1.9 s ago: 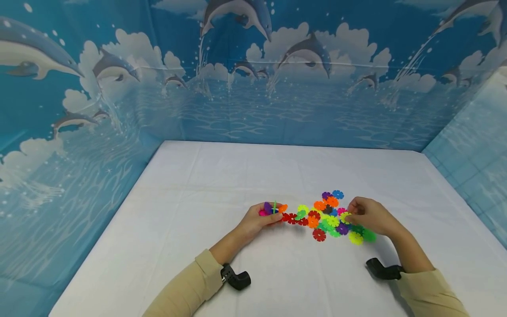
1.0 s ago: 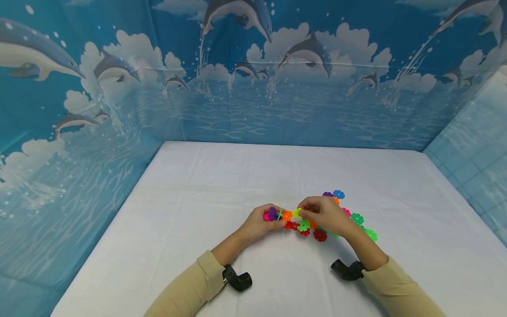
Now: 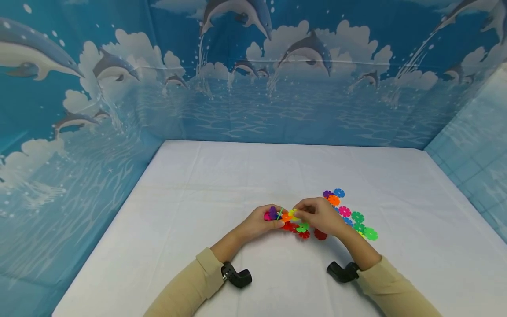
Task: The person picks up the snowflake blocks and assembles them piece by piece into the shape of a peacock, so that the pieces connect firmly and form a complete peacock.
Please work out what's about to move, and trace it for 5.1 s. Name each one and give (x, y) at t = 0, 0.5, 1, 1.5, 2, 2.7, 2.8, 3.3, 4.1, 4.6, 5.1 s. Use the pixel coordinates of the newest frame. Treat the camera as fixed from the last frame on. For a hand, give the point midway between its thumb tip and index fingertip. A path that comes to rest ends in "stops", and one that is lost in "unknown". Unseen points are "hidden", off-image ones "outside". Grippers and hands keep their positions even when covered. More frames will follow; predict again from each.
yellow snowflake block: (293, 215) (289, 202) (289, 203) (287, 204) (287, 202) (290, 207) (290, 207) (289, 213) (290, 213) (288, 208) (286, 204)
teal green snowflake block: (357, 217) (357, 217) (357, 217) (357, 216) (356, 217) (302, 202) (300, 204) (298, 209) (300, 207) (297, 201) (293, 197)
right hand: (302, 214) (327, 204) (359, 208) (367, 217) (364, 215) (313, 205) (310, 204) (308, 209) (311, 208) (355, 208) (374, 233)

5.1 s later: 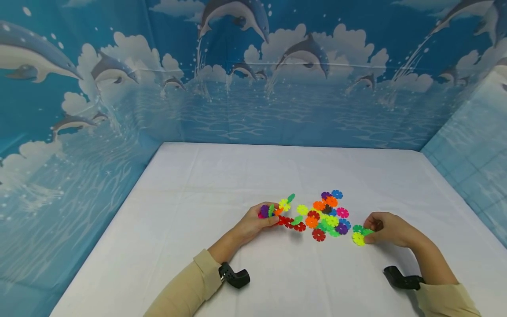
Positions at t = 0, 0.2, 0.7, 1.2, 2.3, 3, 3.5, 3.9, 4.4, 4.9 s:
teal green snowflake block: (291, 198) (290, 197) (290, 196) (291, 197) (291, 197) (290, 200) (291, 202) (294, 200) (297, 202) (300, 205)
light green snowflake block: (368, 232) (367, 232) (360, 219) (320, 205) (294, 204) (292, 207) (292, 208) (295, 208) (298, 208) (299, 210)
right hand: (372, 234) (372, 234) (363, 220) (327, 207) (304, 208) (301, 210) (301, 210) (302, 203) (293, 207) (294, 206)

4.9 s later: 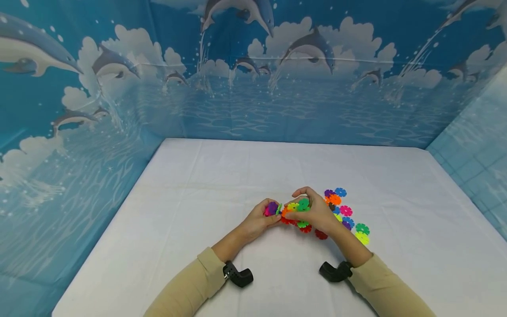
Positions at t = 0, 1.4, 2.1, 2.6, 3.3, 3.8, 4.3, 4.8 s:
light green snowflake block: (303, 209) (300, 211) (299, 211) (300, 211) (301, 220) (300, 222) (304, 214) (304, 211)
pink snowflake block: (346, 210) hidden (345, 211) (328, 198) (296, 206) (294, 209) (298, 200) (299, 199)
right hand: (297, 204) (338, 202) (354, 213) (335, 200) (305, 205) (303, 209) (314, 198) (356, 207)

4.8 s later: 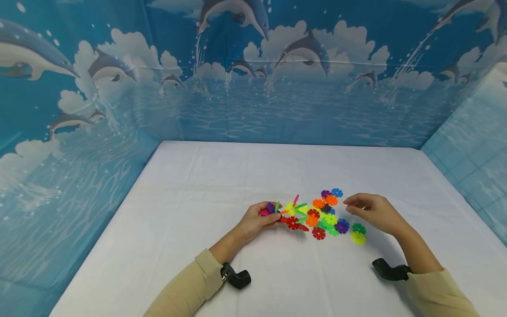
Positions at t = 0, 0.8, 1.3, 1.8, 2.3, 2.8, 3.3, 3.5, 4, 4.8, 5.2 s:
yellow snowflake block: (290, 209) (290, 208) (292, 211) (293, 216) (293, 218) (294, 220) (294, 222) (294, 221) (294, 220) (292, 214) (292, 215)
teal green snowflake block: (300, 205) (300, 206) (303, 210) (303, 214) hidden hidden hidden hidden (304, 219) (302, 210) (303, 212)
pink snowflake block: (295, 200) (296, 200) (299, 203) (300, 208) (300, 212) (301, 213) (301, 213) (301, 214) (301, 212) (297, 205) (299, 206)
yellow snowflake block: (358, 238) (354, 235) (329, 210) (302, 196) (285, 203) (284, 206) (284, 208) (285, 207) (284, 206) (279, 203) (281, 203)
teal green snowflake block: (358, 228) (358, 228) (358, 228) (358, 228) (358, 228) (358, 228) (358, 228) (358, 228) (358, 228) (357, 227) (351, 218)
right hand: (351, 208) (361, 233) (337, 209) (311, 195) (293, 200) (291, 205) (291, 206) (299, 200) (345, 207) (361, 227) (356, 219)

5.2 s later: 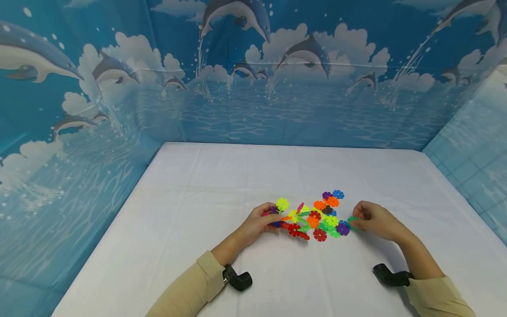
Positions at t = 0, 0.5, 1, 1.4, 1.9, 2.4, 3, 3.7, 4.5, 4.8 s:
multicolored snowflake block assembly: (288, 220) (287, 222) (286, 223) (286, 224) stops
yellow snowflake block: (294, 217) (294, 220) (293, 223) (294, 224) (292, 227) stops
teal green snowflake block: (304, 213) (305, 218) hidden hidden hidden hidden hidden (306, 230) stops
pink snowflake block: (300, 208) (301, 212) (301, 215) (302, 217) (301, 220) (299, 224) (303, 220) (304, 223) stops
yellow snowflake block: (282, 204) (283, 206) (284, 208) (285, 209) (285, 212) (283, 214) (285, 211) stops
teal green snowflake block: (353, 219) (335, 208) (311, 203) (296, 206) (293, 211) (292, 212) (295, 209) (298, 211) stops
blue snowflake block: (338, 195) (338, 195) (338, 195) (338, 195) (338, 195) (338, 195) (338, 195) (338, 195) (335, 195) (324, 197)
right hand: (358, 221) (342, 209) (321, 204) (307, 208) (304, 213) (303, 215) (311, 205) (346, 191) (345, 193) (334, 196)

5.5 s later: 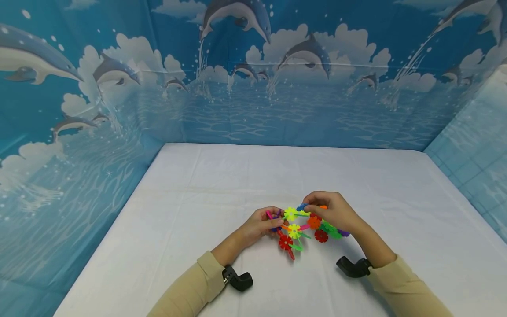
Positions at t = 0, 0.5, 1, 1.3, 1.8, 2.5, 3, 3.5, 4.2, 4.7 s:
yellow snowflake block: (294, 231) (294, 232) (292, 232) (293, 232) (294, 232) (293, 233) (292, 232) (287, 234) (288, 236) (286, 238)
teal green snowflake block: (306, 235) (305, 236) (303, 235) (304, 235) (305, 236) (302, 239) (301, 240) (296, 244) (296, 245) (294, 249)
light green snowflake block: hidden hidden hidden hidden hidden (293, 243) (290, 245) (286, 246) (288, 249) (286, 251)
pink snowflake block: (305, 226) (304, 228) (302, 227) (303, 227) (305, 228) (305, 232) (303, 232) (299, 237) (300, 237) (297, 242)
yellow snowflake block: (291, 214) (291, 216) (289, 218) (290, 217) (291, 216) (294, 218) (293, 216) (292, 219) (292, 222) (290, 226)
teal green snowflake block: (302, 216) (302, 218) (300, 221) (300, 220) (302, 219) (304, 223) (303, 222) (300, 226) (299, 231) (298, 235)
blue snowflake block: (302, 208) (301, 210) (299, 212) (299, 213) (301, 211) (306, 215) (303, 214) (303, 218) (303, 224) (302, 229)
orange snowflake block: (335, 202) (335, 202) (335, 202) (335, 202) (335, 202) (334, 202) (319, 200) (303, 210) (300, 214) (299, 220)
right hand: (311, 208) (311, 210) (307, 214) (308, 215) (339, 194) (345, 205) (328, 200) (311, 209) (309, 217) (308, 223)

